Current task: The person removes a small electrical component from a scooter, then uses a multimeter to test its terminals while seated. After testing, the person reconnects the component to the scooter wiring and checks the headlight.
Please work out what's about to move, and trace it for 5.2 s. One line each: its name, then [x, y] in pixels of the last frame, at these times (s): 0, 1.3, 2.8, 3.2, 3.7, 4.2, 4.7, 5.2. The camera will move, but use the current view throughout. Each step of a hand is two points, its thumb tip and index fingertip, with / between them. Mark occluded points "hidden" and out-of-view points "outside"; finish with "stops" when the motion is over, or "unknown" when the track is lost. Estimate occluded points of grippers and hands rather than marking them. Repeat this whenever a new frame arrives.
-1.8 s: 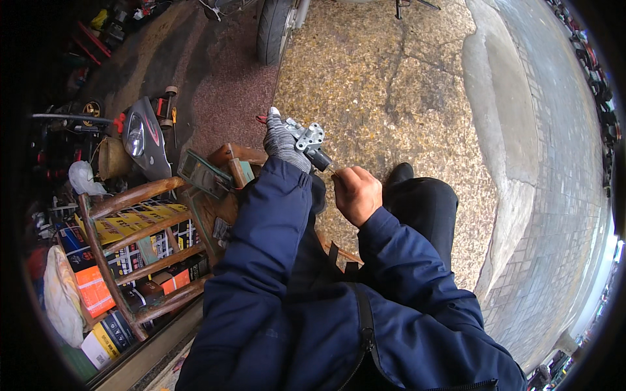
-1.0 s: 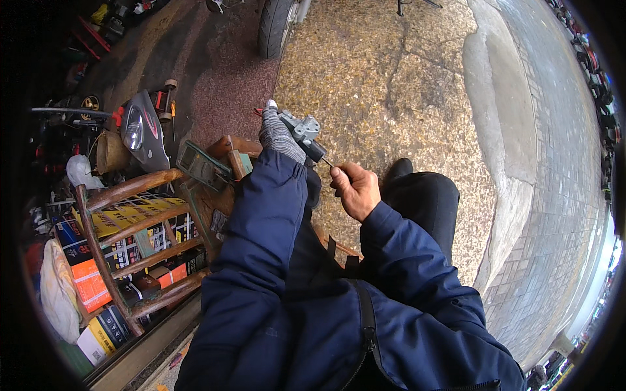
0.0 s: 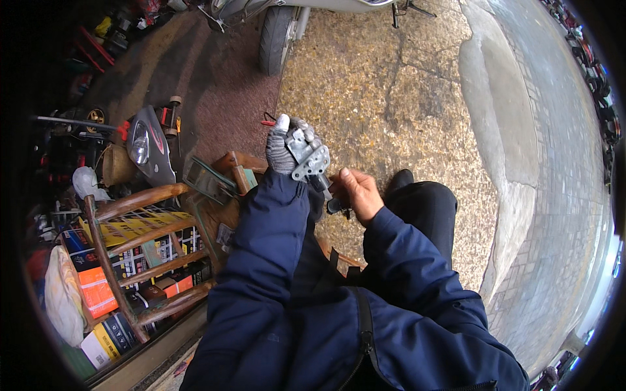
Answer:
metal ignition switch with black barrel: [309, 161] [324, 177] [331, 202] [337, 202] [344, 184] [336, 195] [301, 205] [273, 201]
black-headed key with key ring: [335, 204] [349, 217] hidden hidden hidden [349, 274] [322, 278] [310, 268]
red multimeter probe: hidden [374, 167] [381, 177] [413, 172] [436, 166] [421, 198] [379, 226] [333, 200]
black multimeter probe: hidden [362, 184] [379, 172] [414, 168] [426, 170] [411, 205] [370, 221] [333, 204]
left hand: [277, 117]/[300, 126] [291, 142]/[299, 146] [317, 177]/[324, 170] [331, 193]/[343, 185] [351, 197]/[353, 169] [353, 211]/[338, 172] [323, 210]/[300, 180] [299, 204]/[273, 185]
right hand: [338, 172]/[331, 177] [345, 189]/[340, 199] [380, 160]/[368, 165] [421, 153]/[407, 160] [464, 142]/[427, 125] [428, 193]/[418, 165] [371, 234]/[372, 201] [327, 208]/[319, 187]

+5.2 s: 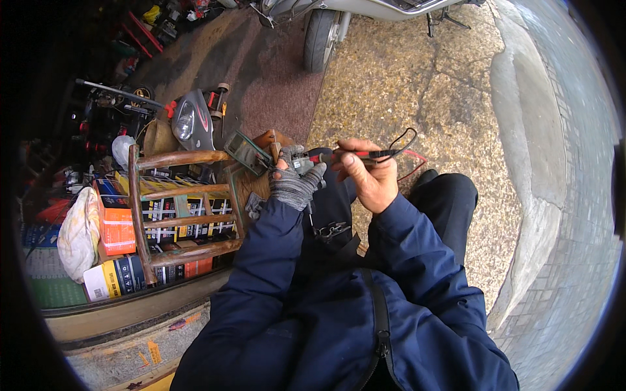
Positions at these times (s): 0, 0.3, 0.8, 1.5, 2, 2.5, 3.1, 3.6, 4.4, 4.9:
metal ignition switch with black barrel: [302, 164] [299, 165] [297, 166] [296, 167] [296, 168] [300, 171] [298, 168] [302, 167] [313, 166] [337, 181]
red multimeter probe: [350, 155] [340, 144] [332, 151] [323, 153] [328, 156] [327, 155] [331, 155] [335, 159] [347, 160] [370, 171]
black multimeter probe: [350, 159] [336, 150] [327, 157] [321, 160] [322, 163] [324, 164] [327, 164] [333, 166] [347, 174] [370, 185]
left hand: [324, 169]/[304, 150] [323, 168]/[303, 149] [313, 165]/[294, 144] [310, 165]/[293, 141] [313, 169]/[291, 145] [309, 163]/[298, 146] [311, 167]/[292, 143] [309, 169]/[291, 144] [318, 169]/[303, 141] [341, 180]/[339, 158]
right hand: [344, 160]/[340, 145] [328, 147]/[325, 138] [312, 158]/[312, 149] [306, 157]/[305, 148] [312, 160]/[313, 147] [311, 159]/[311, 145] [314, 158]/[314, 146] [325, 159]/[320, 151] [334, 164]/[331, 150] [358, 173]/[357, 160]

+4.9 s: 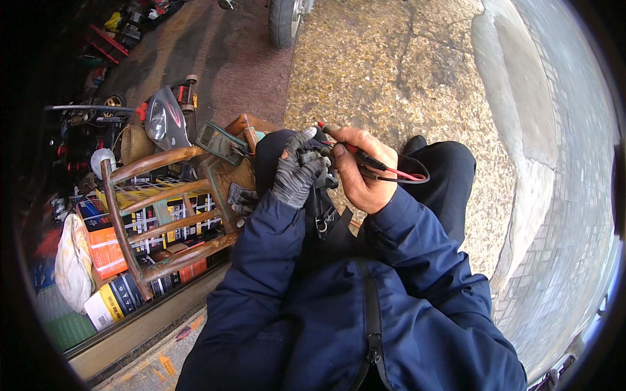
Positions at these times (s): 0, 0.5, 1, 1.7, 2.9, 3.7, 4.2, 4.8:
metal ignition switch with black barrel: [317, 162] [323, 169] [325, 182] [327, 192] [333, 199] [330, 197] [325, 195] [315, 171]
black-headed key with key ring: [323, 223] [324, 227] [321, 229] [321, 230] [321, 233] [317, 235] [315, 237] [318, 230]
red multimeter probe: [352, 149] [354, 152] [374, 150] [369, 168] [373, 176] [365, 173] [355, 154] [321, 109]
black multimeter probe: [354, 164] [355, 169] [359, 182] [359, 186] [363, 205] [371, 197] [356, 182] [333, 135]
left hand: [321, 160]/[316, 136] [329, 160]/[326, 140] [332, 173]/[333, 155] [341, 177]/[342, 158] [344, 184]/[340, 167] [347, 180]/[347, 167] [333, 169]/[335, 158] [307, 139]/[314, 134]
right hand: [338, 152]/[335, 138] [338, 153]/[333, 138] [367, 161]/[359, 144] [364, 179]/[350, 165] [366, 183]/[356, 174] [365, 181]/[353, 173] [344, 166]/[338, 157] [339, 188]/[344, 177]

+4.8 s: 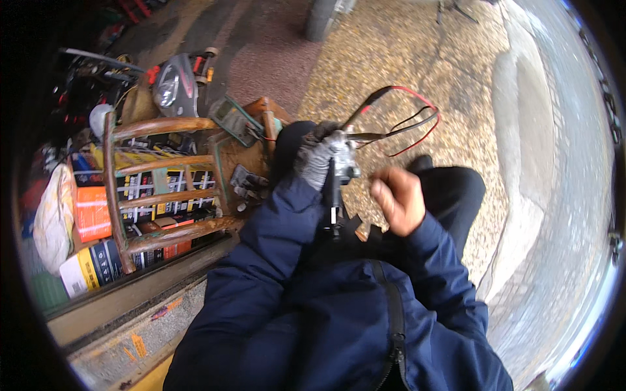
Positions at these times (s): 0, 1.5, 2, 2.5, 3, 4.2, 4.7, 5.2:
metal ignition switch with black barrel: [341, 168] [340, 137] [351, 164] [352, 168] [351, 167] [352, 170] [351, 171] [352, 163]
black-headed key with key ring: [334, 228] [358, 197] [348, 214] [340, 216] [339, 218] [339, 221] [336, 221] [330, 223]
red multimeter probe: [361, 109] [344, 72] [388, 120] [400, 134] [396, 138] [389, 134] [391, 134] [393, 128]
black multimeter probe: [367, 137] [358, 90] [389, 141] [397, 153] [398, 156] [397, 154] [396, 153] [398, 149]
left hand: [341, 135]/[347, 132] [333, 104]/[337, 102] [361, 142]/[357, 124] [356, 153]/[357, 124] [354, 151]/[357, 123] [361, 154]/[361, 128] [363, 155]/[366, 128] [351, 133]/[362, 128]
right hand: [368, 190]/[371, 180] [365, 169]/[365, 161] [377, 124]/[375, 116] [385, 138]/[383, 132] [383, 142]/[382, 129] [377, 143]/[377, 132] [380, 140]/[377, 130] [379, 137]/[376, 128]

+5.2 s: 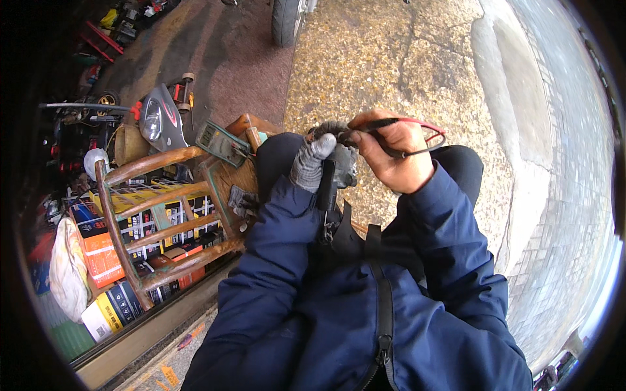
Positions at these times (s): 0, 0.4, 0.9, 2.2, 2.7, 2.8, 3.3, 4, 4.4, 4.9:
metal ignition switch with black barrel: [338, 167] [337, 166] [336, 166] [336, 168] [338, 171] [339, 173] [339, 175] [330, 160] stops
black-headed key with key ring: [327, 232] [328, 231] [325, 231] [330, 230] [332, 232] [331, 234] [329, 237] [338, 228] [341, 221] [345, 223]
red multimeter probe: [370, 125] [365, 124] [374, 126] [369, 129] [375, 130] [375, 130] [371, 125] [339, 96] stops
black multimeter probe: [379, 146] [377, 143] [382, 148] [377, 147] [380, 150] [380, 150] [378, 147] [356, 117] stops
left hand: [331, 137]/[342, 129] [320, 125]/[340, 126] [317, 125]/[341, 127] [320, 131]/[336, 130] [342, 141]/[348, 135] [344, 144]/[349, 136] [348, 147]/[353, 137] [326, 129]/[335, 134] [322, 124]/[330, 131] [322, 123]/[330, 130]
right hand: [357, 138]/[352, 129] [356, 135]/[350, 126] [360, 136]/[354, 126] [358, 139]/[352, 132] [361, 141]/[356, 134] [362, 140]/[357, 134] [358, 136]/[354, 134] [334, 224]/[331, 232] [330, 229]/[337, 224] [332, 233]/[347, 218]

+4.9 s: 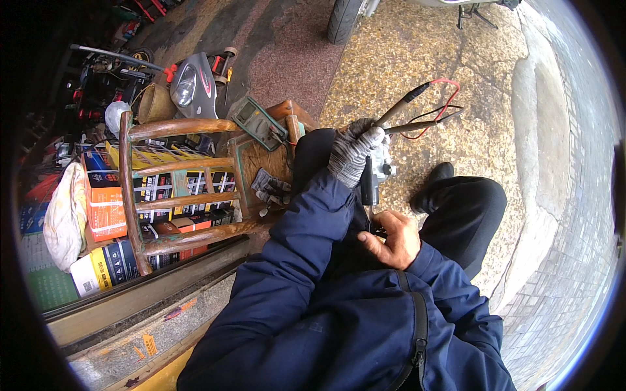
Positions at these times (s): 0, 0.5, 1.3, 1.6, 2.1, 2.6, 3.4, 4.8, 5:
metal ignition switch with black barrel: [377, 164] [376, 164] [380, 174] [380, 179] [378, 182] [379, 186] [380, 188] [379, 175] [378, 175]
black-headed key with key ring: [376, 230] [373, 229] [369, 238] [364, 237] [353, 239] [357, 240] [356, 241] [366, 234] [366, 233]
red multimeter probe: [402, 104] [402, 104] [411, 114] [424, 125] [423, 128] [423, 133] [425, 131] [407, 112] [407, 112]
black multimeter probe: [411, 126] [410, 126] [420, 140] [428, 151] [431, 152] [432, 156] [433, 155] [420, 129] [420, 130]
left hand: [378, 129]/[383, 137] [380, 130]/[383, 138] [384, 137]/[388, 133] [394, 144]/[398, 141] [388, 141]/[397, 143] [402, 156]/[403, 152] [405, 155]/[404, 158] [390, 140]/[389, 140] [389, 140]/[388, 140]
right hand: [361, 237]/[377, 225] [368, 232]/[368, 226] [406, 146]/[407, 124] [403, 137]/[402, 130] [403, 142]/[404, 138] [404, 145]/[405, 144] [404, 146]/[403, 145] [355, 243]/[360, 238] [351, 244]/[360, 240]

